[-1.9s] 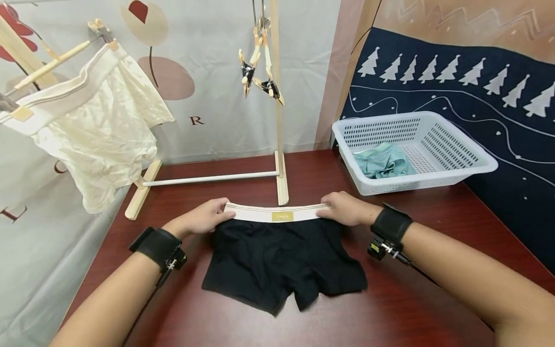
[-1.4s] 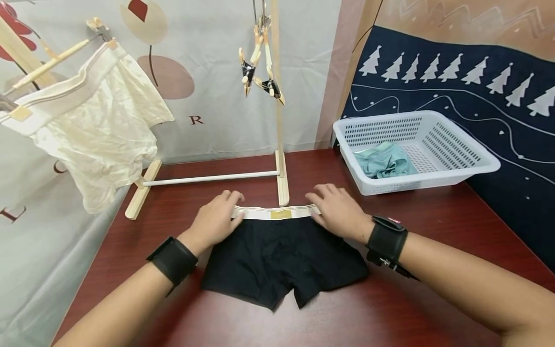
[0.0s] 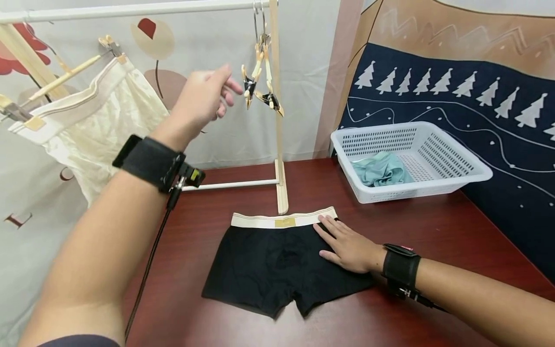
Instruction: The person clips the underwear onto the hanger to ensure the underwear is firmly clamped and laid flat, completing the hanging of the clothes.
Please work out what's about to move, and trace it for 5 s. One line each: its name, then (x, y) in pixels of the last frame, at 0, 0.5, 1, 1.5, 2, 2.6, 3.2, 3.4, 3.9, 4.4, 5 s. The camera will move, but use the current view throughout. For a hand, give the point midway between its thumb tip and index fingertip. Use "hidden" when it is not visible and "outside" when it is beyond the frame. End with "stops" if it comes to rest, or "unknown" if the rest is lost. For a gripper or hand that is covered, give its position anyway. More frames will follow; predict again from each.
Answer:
wooden clip hanger: (257, 69) (256, 68) (237, 50) (216, 52) (185, 100) (211, 186) (247, 213) (258, 217) (264, 206) (272, 199) (279, 206)
left hand: (237, 82) (257, 74) (238, 60) (216, 60) (180, 118) (198, 202) (225, 229) (232, 233) (226, 204) (231, 194) (241, 203)

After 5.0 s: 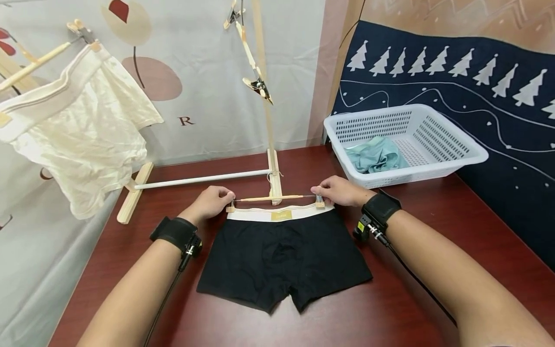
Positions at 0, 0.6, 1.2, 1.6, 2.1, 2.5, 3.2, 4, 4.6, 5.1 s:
left hand: (234, 196) (298, 205) (309, 212) (311, 210) (317, 208) (317, 208) (317, 209) (315, 206) (259, 197) (221, 210)
right hand: (320, 196) (319, 192) (321, 189) (320, 186) (317, 185) (315, 185) (315, 188) (314, 193) (294, 189) (240, 207)

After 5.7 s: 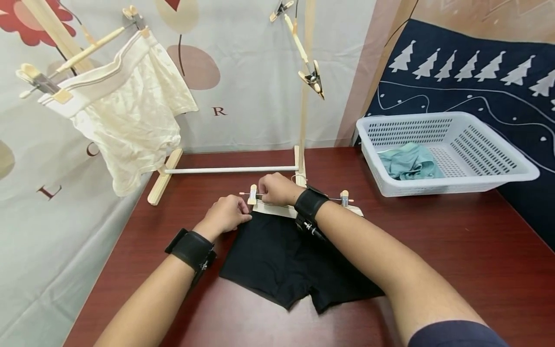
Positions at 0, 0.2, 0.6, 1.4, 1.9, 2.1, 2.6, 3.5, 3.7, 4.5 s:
left hand: (250, 217) (251, 212) (259, 208) (256, 206) (252, 203) (251, 202) (249, 200) (247, 205) (247, 207) (282, 203)
right hand: (264, 196) (256, 185) (254, 180) (254, 179) (254, 181) (252, 180) (252, 184) (273, 172) (301, 142) (305, 107)

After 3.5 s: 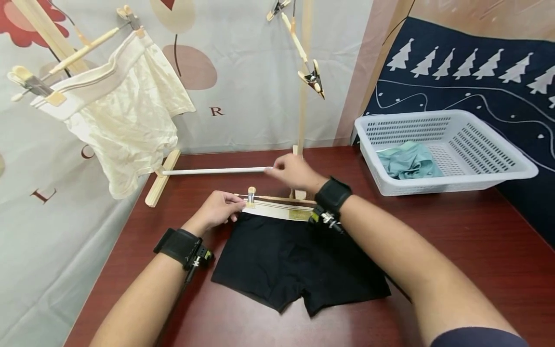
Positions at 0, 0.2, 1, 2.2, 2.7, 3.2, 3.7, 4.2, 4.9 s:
black boxer briefs: (298, 256) (299, 256) (300, 258) (161, 141) (144, 104) (156, 114) (140, 115) stops
teal boxer briefs: (408, 161) (408, 161) (408, 161) (408, 161) (408, 161) (408, 161) (408, 161) (408, 161) (393, 166)
wooden clip hanger: (290, 200) (291, 201) (294, 203) (138, 81) (109, 29) (131, 47) (122, 48) stops
left hand: (246, 206) (246, 208) (281, 203) (107, 87) (75, 33) (97, 55) (201, 106) (276, 197) (281, 204)
right hand: (271, 173) (300, 142) (303, 107) (304, 108) (303, 107) (300, 107) (309, 105) (390, 139) (404, 168)

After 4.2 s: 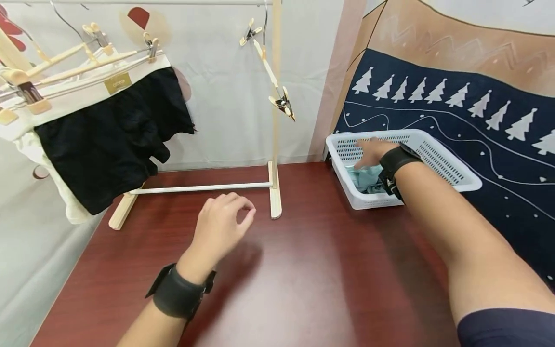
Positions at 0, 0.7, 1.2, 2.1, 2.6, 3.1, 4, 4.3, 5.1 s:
teal boxer briefs: (366, 178) (361, 179) (363, 179) (345, 127) (317, 137) (280, 192) (263, 217) (264, 213) (273, 221)
left hand: (251, 209) (256, 216) (253, 215) (250, 217) (272, 199) (262, 204) (262, 183) (255, 176) (233, 166)
right hand: (357, 153) (371, 180) (373, 170) (367, 78) (332, 74) (299, 142) (257, 205) (267, 208) (279, 208)

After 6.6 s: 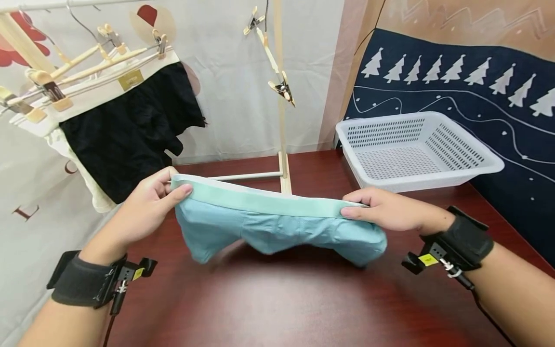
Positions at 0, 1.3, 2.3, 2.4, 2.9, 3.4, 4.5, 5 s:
teal boxer briefs: (277, 224) (285, 262) stops
wooden clip hanger: (267, 50) (267, 50) (267, 50) (267, 50) (267, 50) (267, 50) (251, 48) (220, 114)
left hand: (187, 192) (229, 220) (225, 277) (225, 277) (224, 277) (235, 249) (256, 67) (209, 155)
right hand: (348, 221) (325, 211) (317, 216) (305, 179) (274, 109) (277, 113) stops

